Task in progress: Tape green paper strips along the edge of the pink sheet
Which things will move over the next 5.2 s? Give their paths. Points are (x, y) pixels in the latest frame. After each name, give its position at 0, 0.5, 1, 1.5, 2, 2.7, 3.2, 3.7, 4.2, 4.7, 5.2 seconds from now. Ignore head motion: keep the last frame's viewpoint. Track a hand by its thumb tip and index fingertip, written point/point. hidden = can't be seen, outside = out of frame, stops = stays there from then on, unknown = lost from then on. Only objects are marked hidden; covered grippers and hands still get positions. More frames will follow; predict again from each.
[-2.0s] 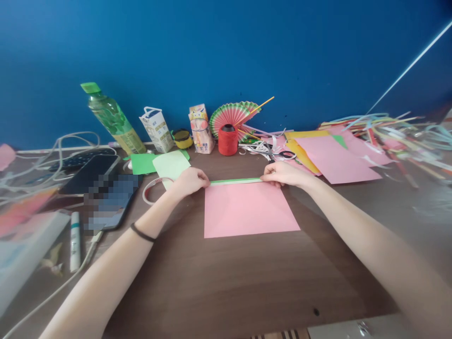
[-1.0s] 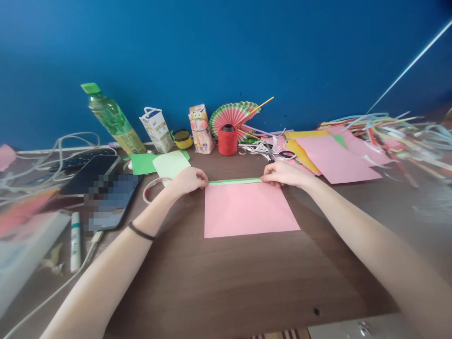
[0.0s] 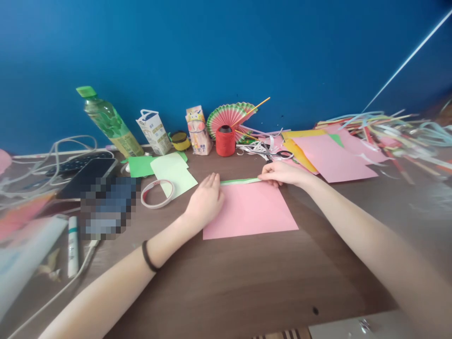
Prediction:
left hand: (193, 188)/(193, 175) (207, 200)/(206, 181) (208, 200)/(199, 180) (210, 203)/(203, 182) (214, 199)/(207, 181) (218, 203)/(212, 183) (224, 204)/(218, 183) (227, 200)/(220, 182) stops

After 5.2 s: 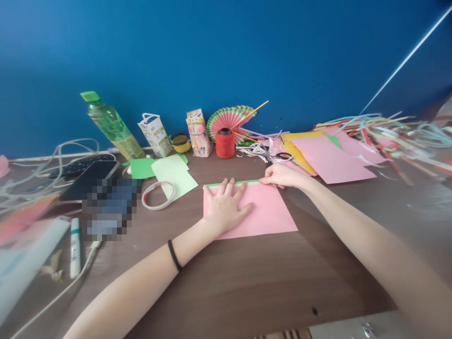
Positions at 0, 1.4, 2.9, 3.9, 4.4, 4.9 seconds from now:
pink paper sheet: (251, 211) (251, 211) (251, 211) (251, 211) (240, 203) (237, 196)
thin green paper strip: (239, 183) (239, 183) (239, 182) (239, 182) (231, 176) (228, 173)
right hand: (237, 182)/(247, 183) (243, 180)/(251, 182) (240, 174)/(253, 177) (238, 173)/(235, 174) (217, 188)/(210, 175) (222, 182)/(218, 169)

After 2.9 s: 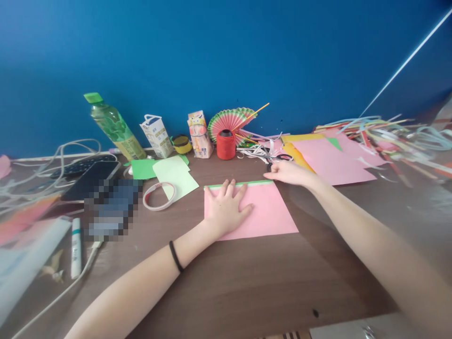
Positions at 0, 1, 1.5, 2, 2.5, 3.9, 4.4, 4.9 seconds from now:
pink paper sheet: (252, 212) (252, 212) (241, 204) (237, 197) (234, 190) stops
thin green paper strip: (239, 184) (239, 184) (232, 177) (229, 174) (227, 169) (242, 167) stops
bright green paper sheet: (143, 169) (143, 169) (143, 169) (143, 169) (143, 169) (140, 127) (222, 168) (229, 181)
right hand: (241, 176)/(253, 179) (238, 174)/(236, 176) (218, 189)/(211, 176) (223, 183)/(218, 170) (221, 184)/(218, 170) (221, 183)/(216, 168) (215, 186)/(218, 156) (226, 168)/(220, 164)

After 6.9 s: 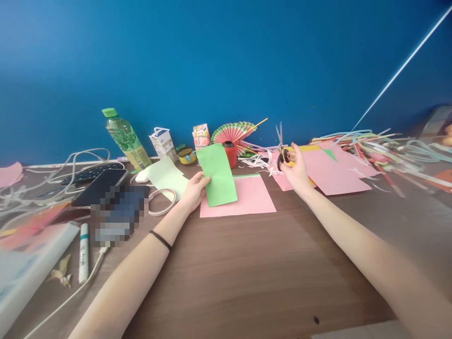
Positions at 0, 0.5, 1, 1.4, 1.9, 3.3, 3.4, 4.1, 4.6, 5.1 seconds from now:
bright green paper sheet: (218, 175) (205, 166) (203, 166) (203, 166) (204, 167) (207, 167) (207, 167) (205, 166) (204, 166) (217, 173)
black-handled scissors: (282, 150) (249, 182) (246, 188) (244, 187) (243, 186) stops
left hand: (189, 177)/(186, 175) (179, 172)/(177, 170) (177, 171)/(175, 169) (178, 171)/(177, 168) (178, 171)/(178, 168) (178, 172)/(179, 167) (178, 172)/(179, 167) (179, 173)/(179, 168) (179, 173)/(179, 168) (189, 178)/(192, 172)
right hand: (253, 162)/(264, 143) (227, 188)/(224, 186) (220, 193)/(218, 189) (217, 192)/(215, 187) (218, 192)/(215, 187) (220, 191)/(217, 189) (220, 191)/(218, 190) (223, 191)/(219, 190) (223, 190)/(219, 192) (220, 188)/(219, 190)

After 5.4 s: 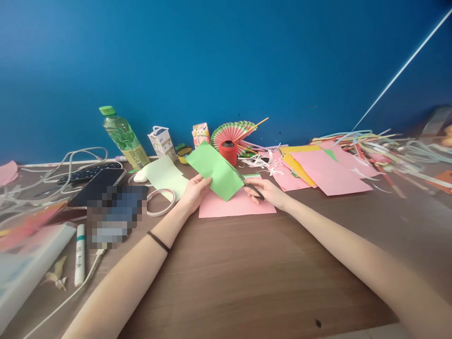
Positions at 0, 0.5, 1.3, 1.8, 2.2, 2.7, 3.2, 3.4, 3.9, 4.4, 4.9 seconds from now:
bright green paper sheet: (215, 171) (216, 172) (217, 173) (216, 172) (216, 172) (215, 174) (216, 176) (217, 178) (223, 184) stops
left hand: (189, 178)/(192, 172) (190, 179)/(193, 174) (191, 179)/(194, 173) (190, 179)/(193, 173) (190, 179)/(193, 173) (189, 178)/(191, 176) (186, 175)/(188, 175) (188, 176)/(191, 176) (194, 180)/(198, 179) stops

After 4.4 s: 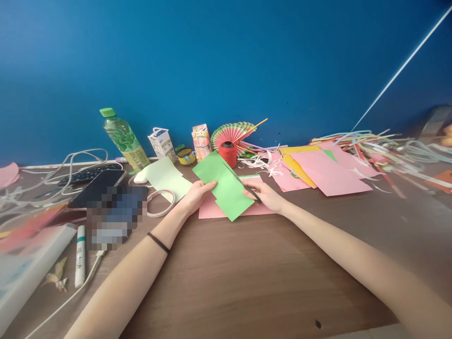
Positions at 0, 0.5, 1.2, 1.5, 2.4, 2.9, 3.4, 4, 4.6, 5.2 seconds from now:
bright green paper sheet: (224, 186) (224, 186) (223, 186) (224, 189) (227, 192) (227, 192) (229, 195) (231, 198) stops

